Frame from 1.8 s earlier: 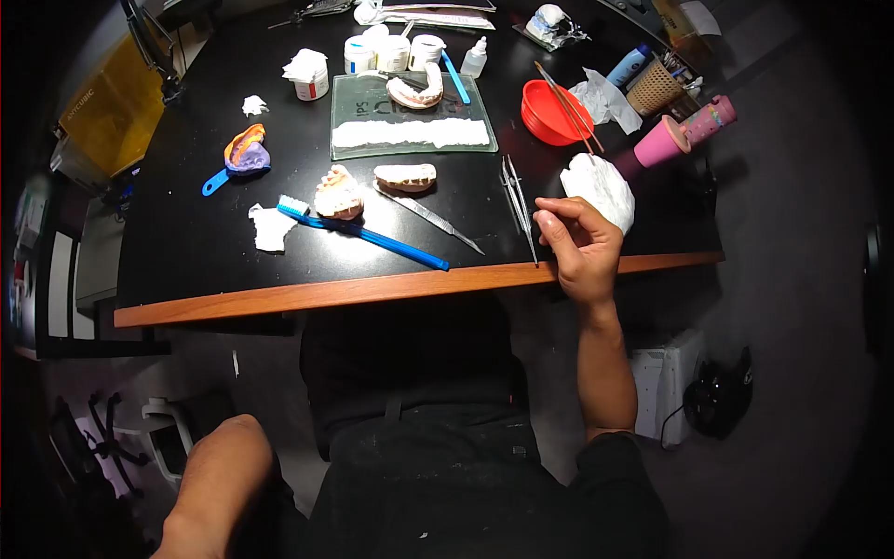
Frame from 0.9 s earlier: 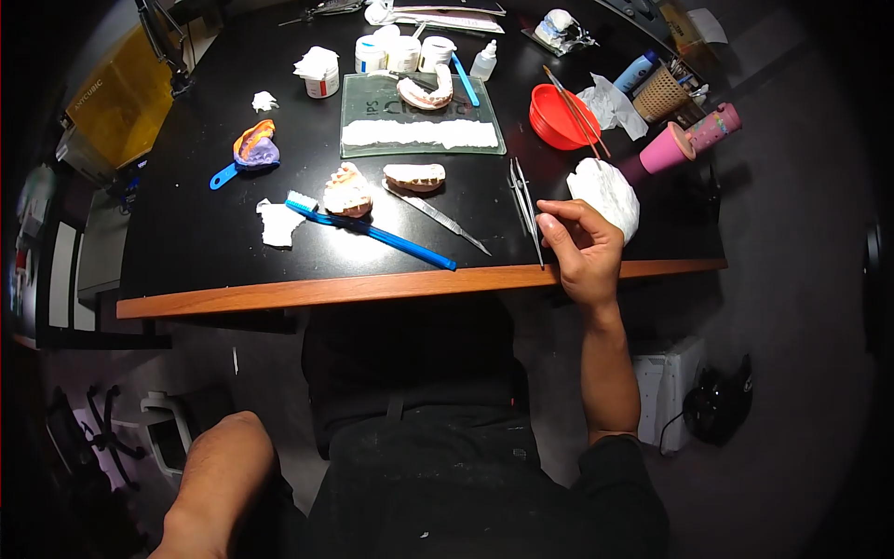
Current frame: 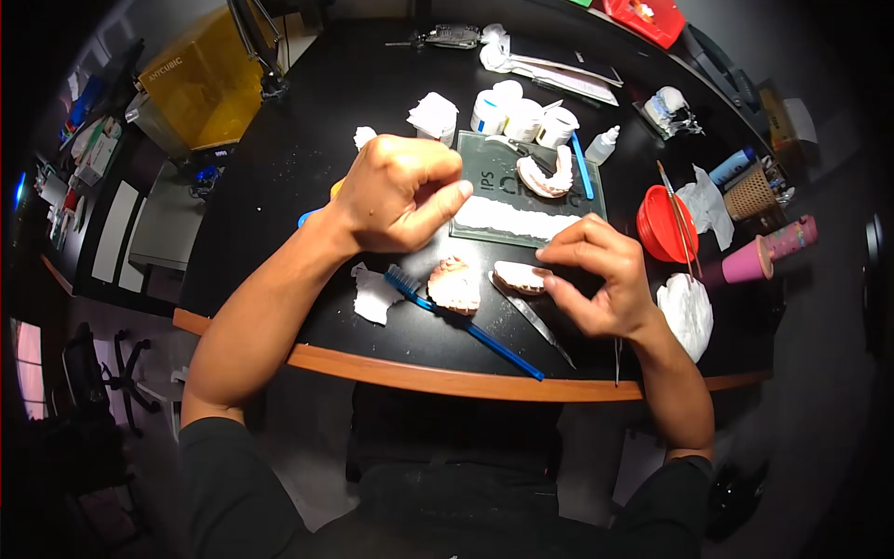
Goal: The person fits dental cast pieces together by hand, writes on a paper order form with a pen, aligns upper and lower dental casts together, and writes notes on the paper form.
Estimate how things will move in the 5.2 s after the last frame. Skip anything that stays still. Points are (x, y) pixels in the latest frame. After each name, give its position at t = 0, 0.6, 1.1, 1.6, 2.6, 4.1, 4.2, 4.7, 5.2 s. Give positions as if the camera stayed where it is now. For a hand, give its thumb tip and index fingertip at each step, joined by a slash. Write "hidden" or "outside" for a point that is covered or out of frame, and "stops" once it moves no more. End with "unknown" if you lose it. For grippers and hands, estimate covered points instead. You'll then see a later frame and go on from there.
left hand: (461, 190)/(434, 192) (500, 283)/(522, 231) (506, 296)/(519, 257) (510, 299)/(523, 264) (493, 281)/(522, 261) (496, 287)/(522, 271) (502, 292)/(523, 271) (519, 303)/(524, 269) (516, 309)/(526, 266)
right hand: (553, 279)/(549, 257) (544, 286)/(543, 270) (554, 284)/(539, 277) (554, 284)/(538, 275) (552, 304)/(553, 280) (553, 302)/(554, 286) (552, 302)/(555, 281) (559, 290)/(552, 274) (558, 286)/(548, 273)

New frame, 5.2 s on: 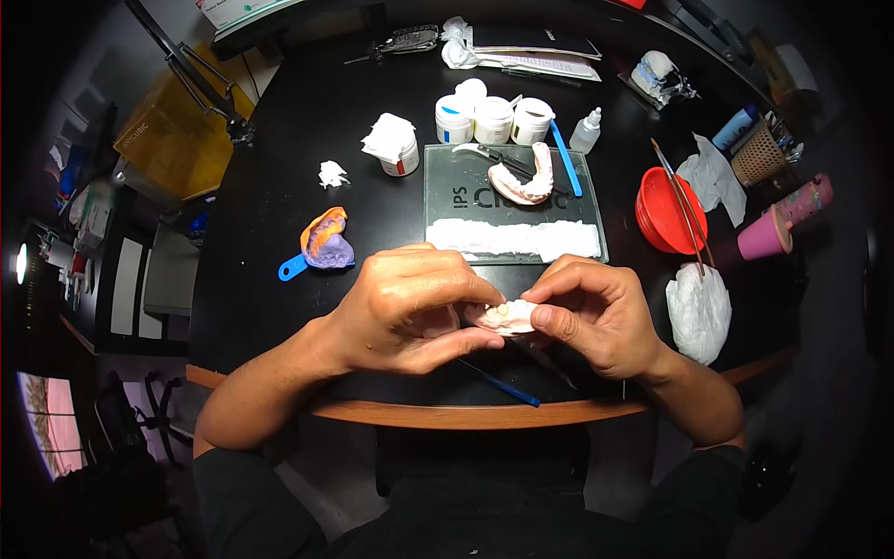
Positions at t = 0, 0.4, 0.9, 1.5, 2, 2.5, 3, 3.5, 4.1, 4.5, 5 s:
left hand: (492, 347)/(494, 303) (489, 349)/(494, 306) (489, 347)/(494, 310) (494, 346)/(496, 311) (493, 346)/(494, 308) (498, 342)/(496, 307) (492, 342)/(502, 308) (493, 341)/(504, 303) (492, 342)/(504, 308) (485, 325)/(491, 307) (463, 323)/(485, 310)
right hand: (536, 316)/(525, 303) (536, 317)/(524, 304) (536, 320)/(526, 308) (534, 320)/(526, 309) (534, 320)/(526, 309) (533, 316)/(522, 304) (533, 316)/(525, 305) (535, 319)/(526, 308) (533, 320)/(525, 309) (595, 258)/(600, 242) (585, 73)/(576, 72)

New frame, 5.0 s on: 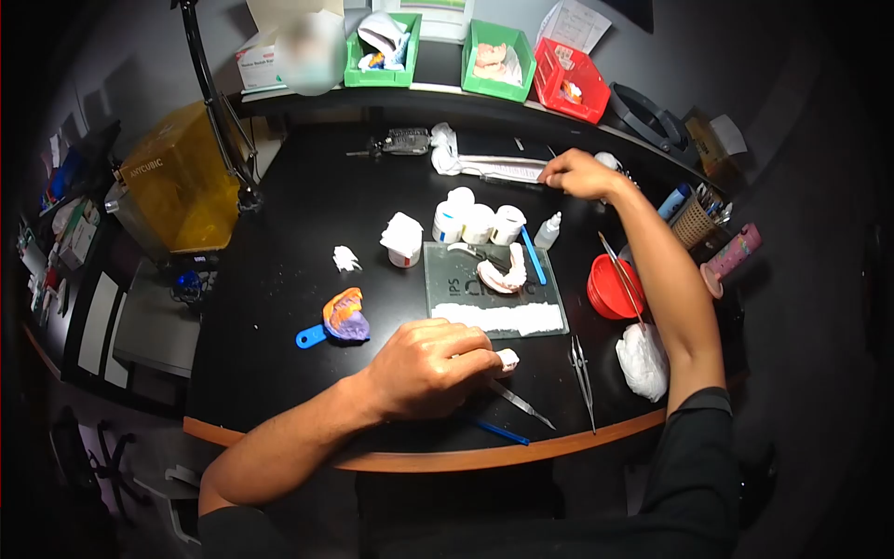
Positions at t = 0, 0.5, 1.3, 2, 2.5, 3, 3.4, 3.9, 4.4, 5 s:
small partial dental cast: (503, 362) (497, 351) (490, 358) (488, 348) (485, 353) (490, 360) stops
black pen: (514, 183) (513, 182) (650, 40) hidden hidden hidden (700, 79) (724, 403) (689, 402) (674, 406)
red plastic bin: (570, 84) (570, 84) (570, 84) (570, 84) (570, 84) (574, 81) (674, 113) (672, 439) (652, 445) (634, 439)
paper order form: (574, 25) (574, 25) hidden hidden hidden hidden hidden (704, 330) (678, 330) (688, 360)
left hand: (472, 378)/(493, 365) (464, 385)/(487, 357) (459, 382)/(488, 362) (466, 372)/(486, 351) (462, 373)/(481, 355) (468, 366)/(474, 356) (474, 357)/(474, 341) (499, 381)/(493, 377) (628, 379)/(626, 384) (619, 343)/(610, 375)
right hand: (549, 183)/(541, 181) (540, 192)/(538, 185) (622, 45)/(616, 42) outside (603, 20)/(606, 33) (591, 66)/(598, 65) (688, 101)/(688, 112) (707, 405)/(710, 411) (671, 404)/(675, 406) (661, 413)/(670, 420)

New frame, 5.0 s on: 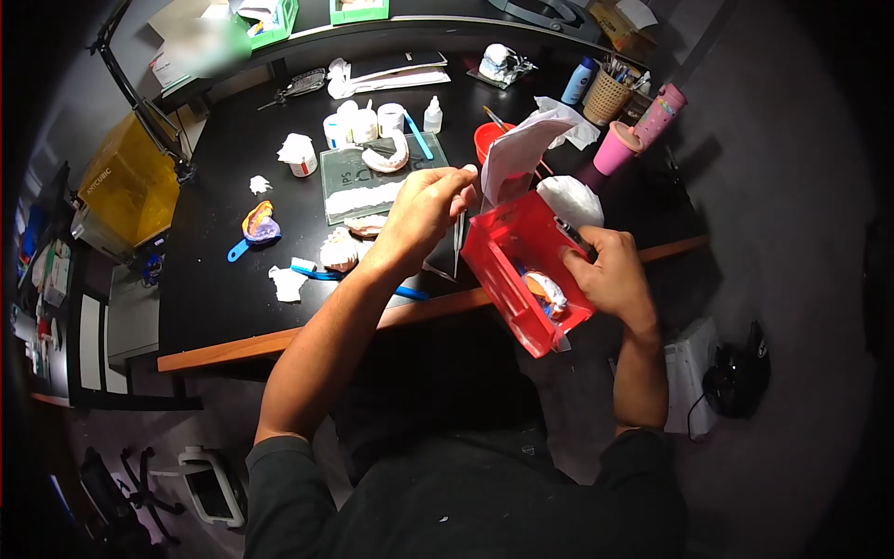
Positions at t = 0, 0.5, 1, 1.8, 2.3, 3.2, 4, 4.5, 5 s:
black pen: (576, 236) (573, 233) (649, 209) (654, 215) (655, 226) (645, 228) (635, 228) (689, 220) (569, 152)
red plastic bin: (531, 273) (526, 273) (540, 291) (544, 286) (542, 290) (533, 285) (523, 282) (531, 292) (535, 289)
paper order form: (520, 151) (518, 81) (574, 197) (554, 188) (555, 199) (558, 174) (546, 154) (532, 196) (526, 203)
left hand: (472, 171)/(477, 205) (478, 95)/(503, 130) (528, 230)/(542, 229) (499, 223)/(518, 218) (508, 186)/(513, 183) (503, 149)/(507, 140) (494, 134)/(493, 123) (485, 207)/(496, 187) (505, 151)/(511, 137)
right hand: (567, 250)/(584, 258) (558, 245)/(572, 250) (644, 216)/(616, 233) (601, 227)/(606, 217) (593, 254)/(606, 205) (584, 253)/(596, 211) (575, 252)/(588, 211) (679, 191)/(641, 185) (522, 148)/(528, 132)

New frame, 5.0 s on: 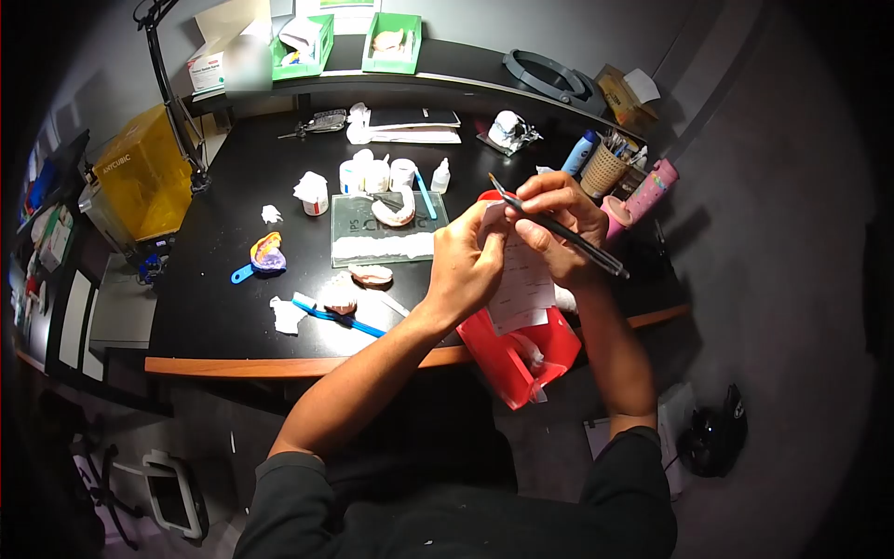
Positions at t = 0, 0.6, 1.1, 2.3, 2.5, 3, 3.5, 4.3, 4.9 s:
black pen: (562, 231) (631, 204) (665, 230) (553, 258) stops
paper order form: (518, 273) (507, 244) (514, 249) (508, 218) stops
right hand: (521, 223)/(528, 210) (598, 177)/(585, 200) (732, 241)/(649, 243) (507, 226)/(526, 227) stops

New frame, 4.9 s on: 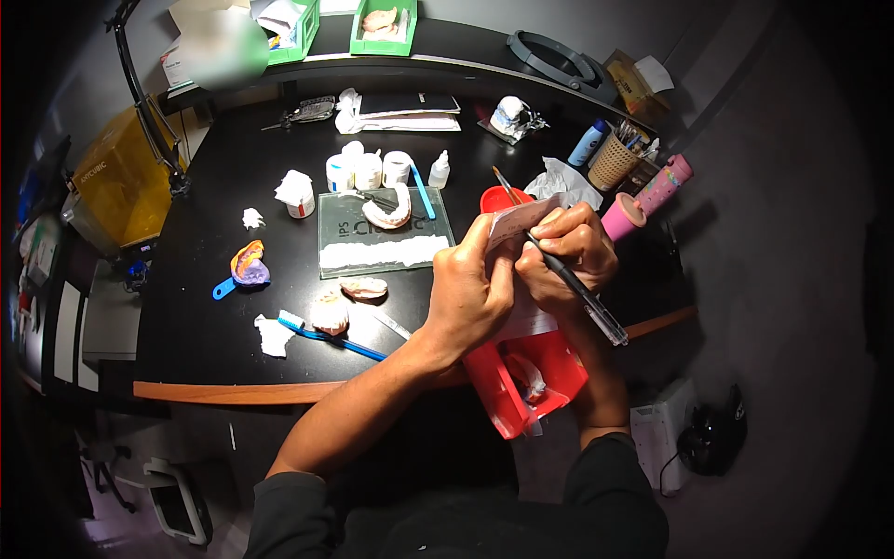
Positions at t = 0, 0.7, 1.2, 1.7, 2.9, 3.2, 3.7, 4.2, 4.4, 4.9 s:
black pen: (576, 286) (620, 393) (627, 408) (640, 121) (537, 151) (410, 311) (410, 323) (416, 322) stops
red plastic bin: (525, 377) (524, 378) (535, 385) (529, 104) (435, 39) stops
paper order form: (522, 243) (530, 286) (540, 289) (514, 21) (376, 15) stops
left hand: (508, 247)/(510, 227) (505, 248)/(517, 226) (516, 284)/(497, 193) (181, 168)/(185, 198) (255, 219)/(252, 221) (283, 239)/(275, 236) (286, 278)/(290, 260) stops
right hand: (520, 242)/(548, 247) (595, 361)/(587, 332) (596, 354)/(596, 361) (594, 94)/(595, 108) (477, 112)/(471, 112) (368, 306)/(368, 272) (370, 305)/(373, 282) stops

